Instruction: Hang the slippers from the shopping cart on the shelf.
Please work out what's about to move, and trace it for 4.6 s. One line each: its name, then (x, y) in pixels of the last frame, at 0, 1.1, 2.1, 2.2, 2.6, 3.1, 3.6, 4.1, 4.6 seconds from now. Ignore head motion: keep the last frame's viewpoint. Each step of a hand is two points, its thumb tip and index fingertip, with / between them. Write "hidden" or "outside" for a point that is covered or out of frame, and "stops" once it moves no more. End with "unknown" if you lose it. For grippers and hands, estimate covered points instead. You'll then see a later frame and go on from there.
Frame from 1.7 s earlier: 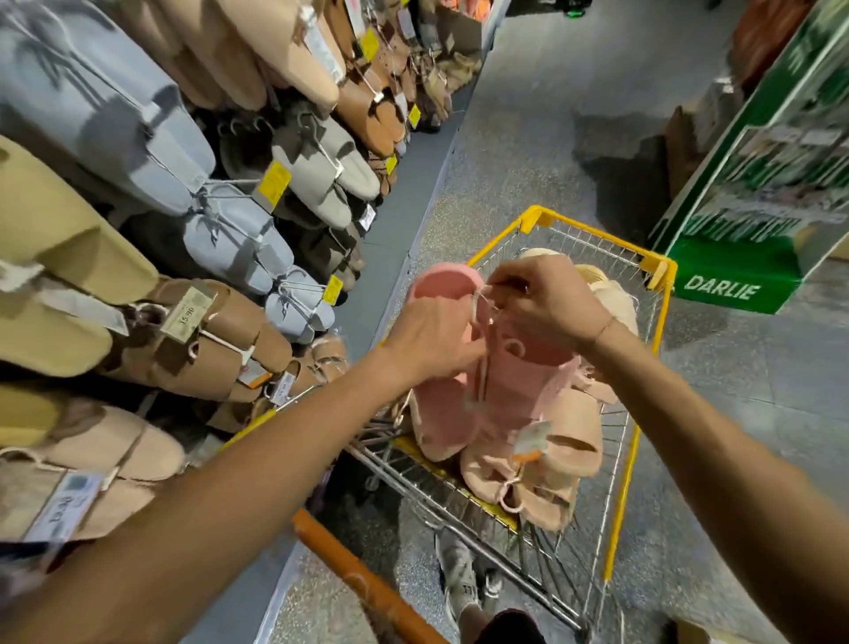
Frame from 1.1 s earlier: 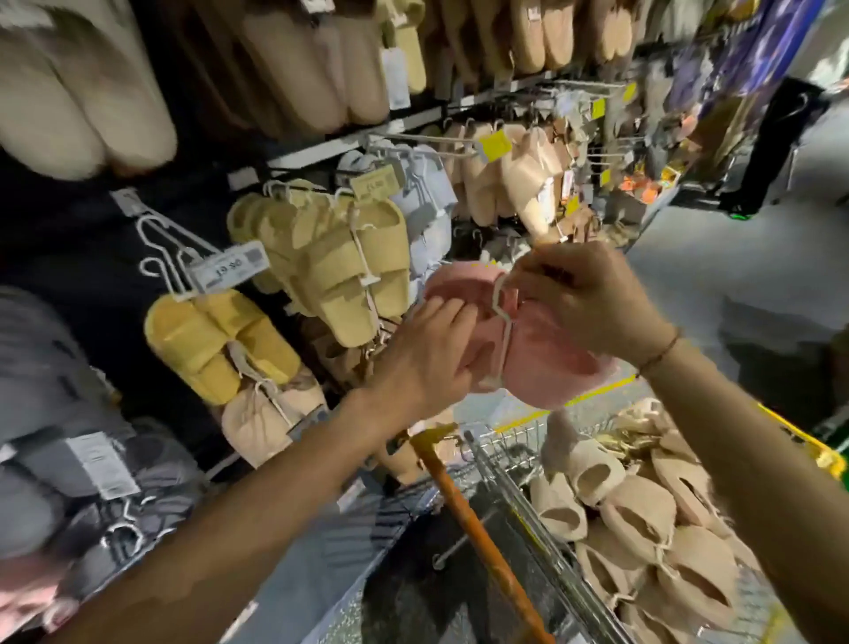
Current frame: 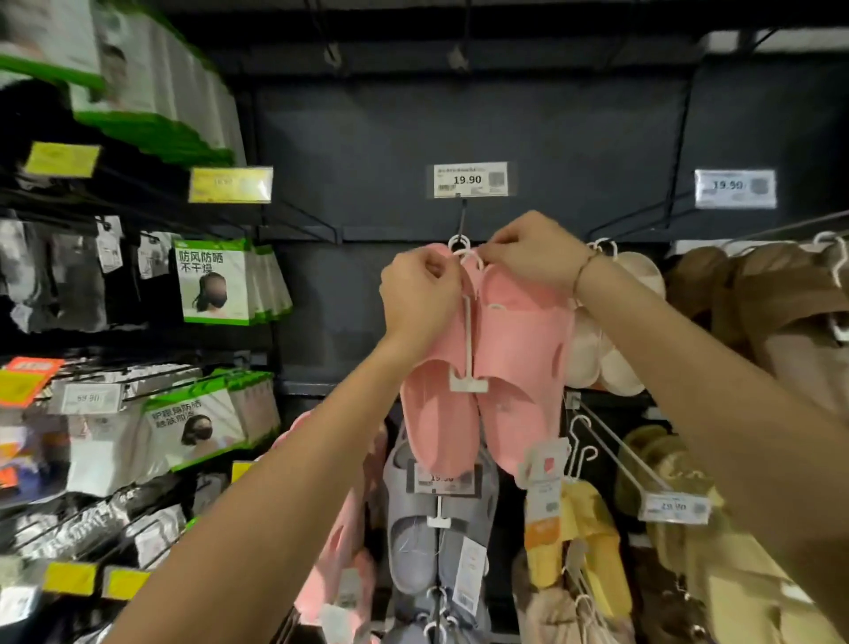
pair of pink slippers: (478, 359) (460, 305) (474, 317) (474, 317) hidden hidden hidden hidden hidden
left hand: (448, 263)/(455, 287) (453, 222)/(453, 236) (711, 367)/(718, 355) outside outside outside outside outside outside
right hand: (480, 249)/(490, 267) (460, 265)/(484, 227) (701, 393)/(726, 348) outside unknown

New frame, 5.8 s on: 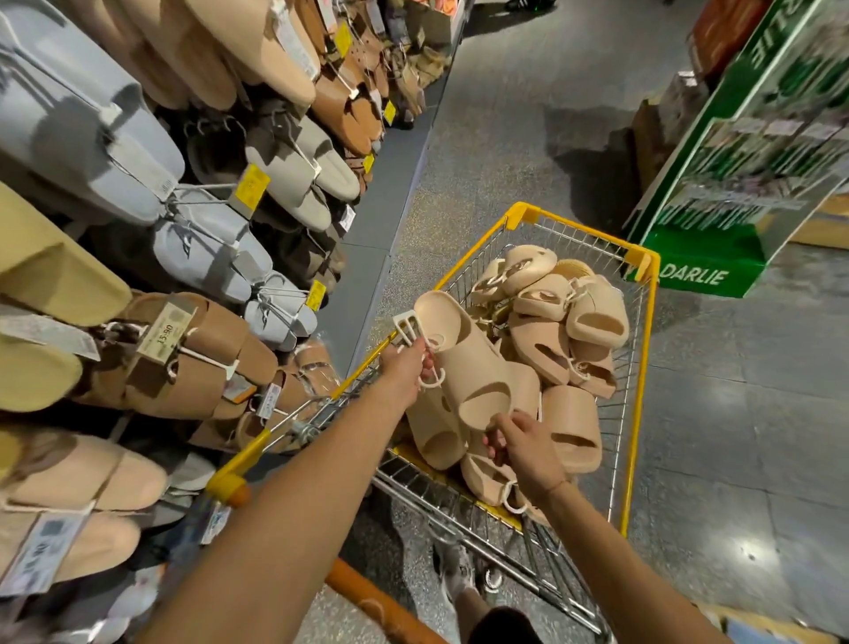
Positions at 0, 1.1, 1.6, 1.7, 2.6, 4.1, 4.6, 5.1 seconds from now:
left hand: (425, 344)/(426, 349) (438, 373)/(442, 396) (446, 387)/(439, 407) (449, 388)/(439, 410) (399, 391)/(399, 393) unknown
right hand: (494, 421)/(492, 435) (458, 383)/(455, 402) (477, 362)/(470, 382) (473, 357)/(464, 378) (461, 380)/(462, 424) unknown

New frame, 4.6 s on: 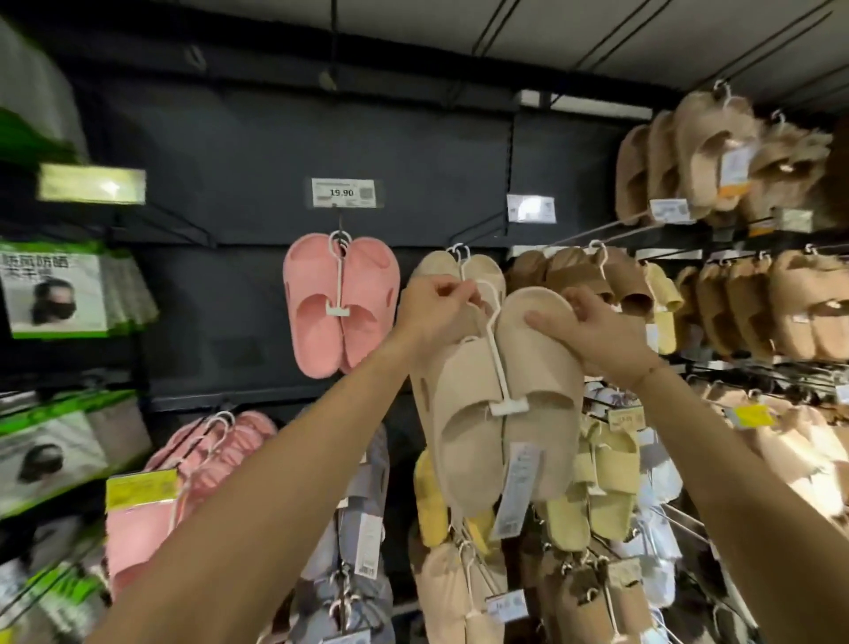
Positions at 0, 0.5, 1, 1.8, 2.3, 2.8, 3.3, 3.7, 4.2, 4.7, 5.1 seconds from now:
pair of cream slippers with white tag: (501, 398) (519, 355) (510, 309) (462, 323) (476, 317) (482, 314) stops
pair of tan slippers: outside outside outside outside outside outside outside outside outside outside (610, 533)
left hand: (469, 289)/(477, 305) (511, 255)/(517, 271) (506, 227)/(515, 217) (472, 237)/(469, 246) (479, 257)/(475, 257) (764, 512)/(763, 509) outside outside outside (782, 611)/(802, 615) (611, 432)/(609, 449)
right hand: (531, 313)/(546, 303) (577, 269)/(571, 277) (572, 228)/(567, 238) (512, 255)/(505, 264) (526, 271)/(534, 267) (780, 499)/(781, 498) outside outside outside (807, 600)/(817, 603) (637, 442)/(637, 445)

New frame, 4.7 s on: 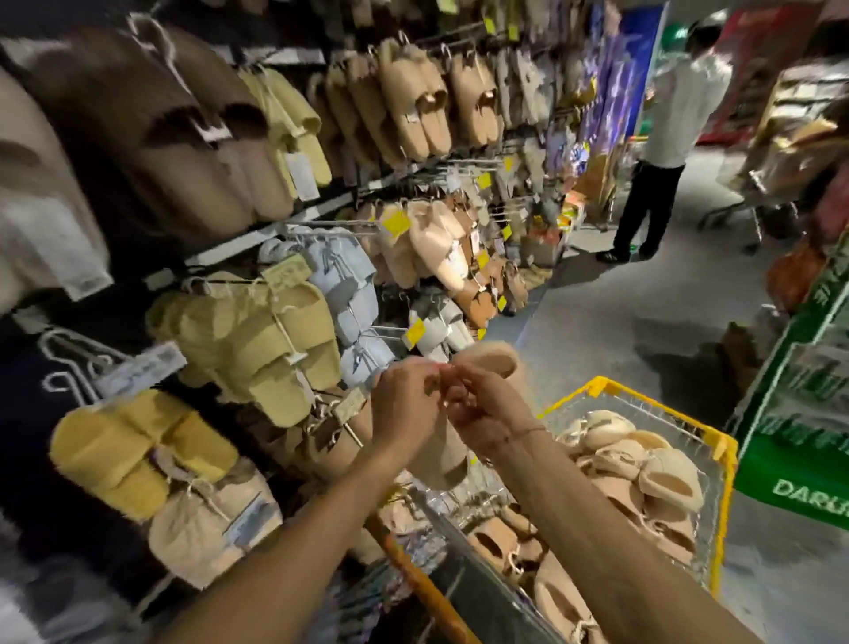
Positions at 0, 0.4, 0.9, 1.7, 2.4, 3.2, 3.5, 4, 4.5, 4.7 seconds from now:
pair of tan slippers: (464, 412) (285, 423) outside hidden hidden hidden hidden hidden hidden hidden
left hand: (438, 386)/(449, 379) (234, 309)/(245, 330) outside unknown
right hand: (448, 369)/(453, 371) (256, 311)/(265, 313) outside unknown

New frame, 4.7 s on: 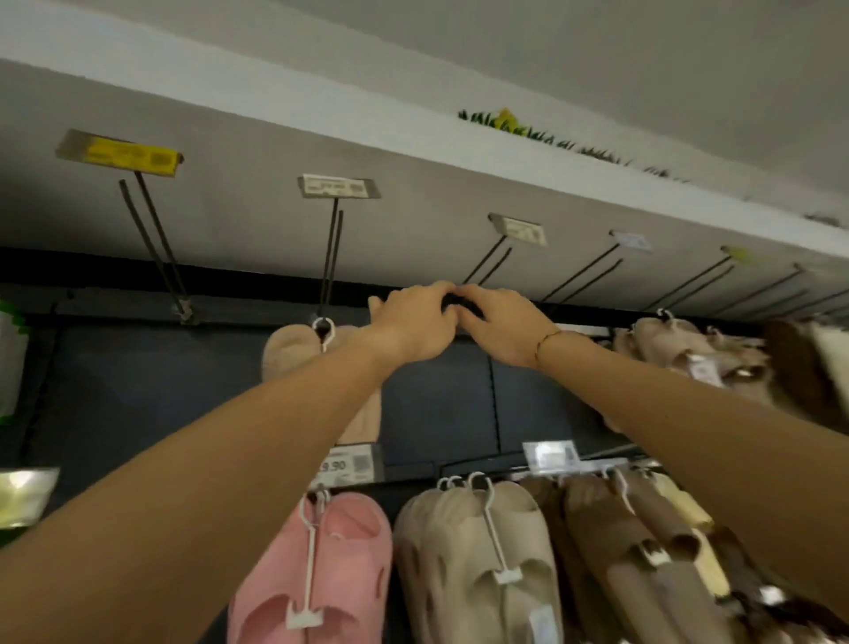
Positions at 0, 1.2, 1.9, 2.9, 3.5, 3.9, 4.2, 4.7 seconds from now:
pair of cream slippers with orange tag: hidden hidden hidden hidden outside outside outside (565, 643)

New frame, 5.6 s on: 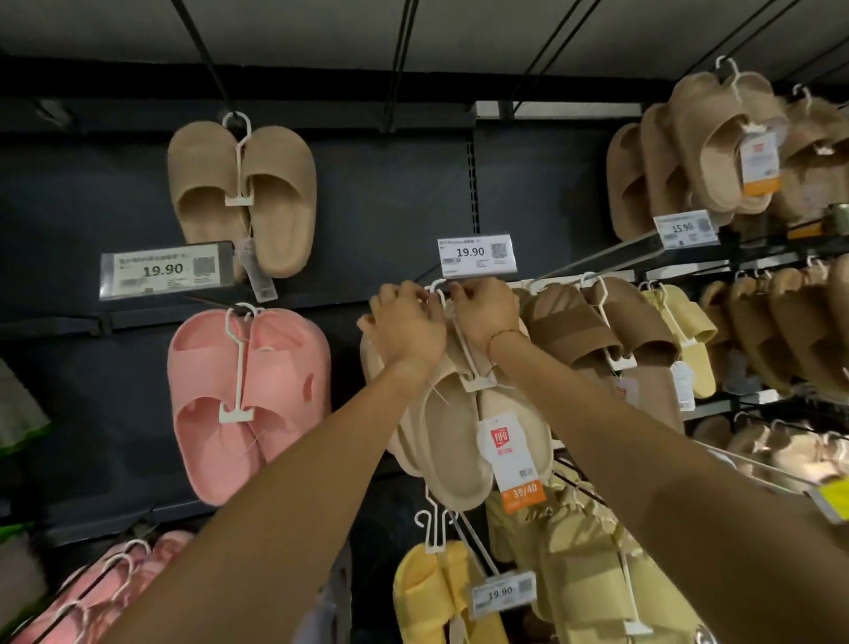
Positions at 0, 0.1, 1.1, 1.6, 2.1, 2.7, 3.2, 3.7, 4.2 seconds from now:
pair of cream slippers with orange tag: (467, 398) (469, 395) hidden hidden hidden hidden (470, 350) stops
pair of tan slippers: hidden hidden hidden hidden hidden hidden outside (537, 545) (81, 280)
left hand: (431, 295)/(426, 301) (448, 298)/(437, 298) outside unknown

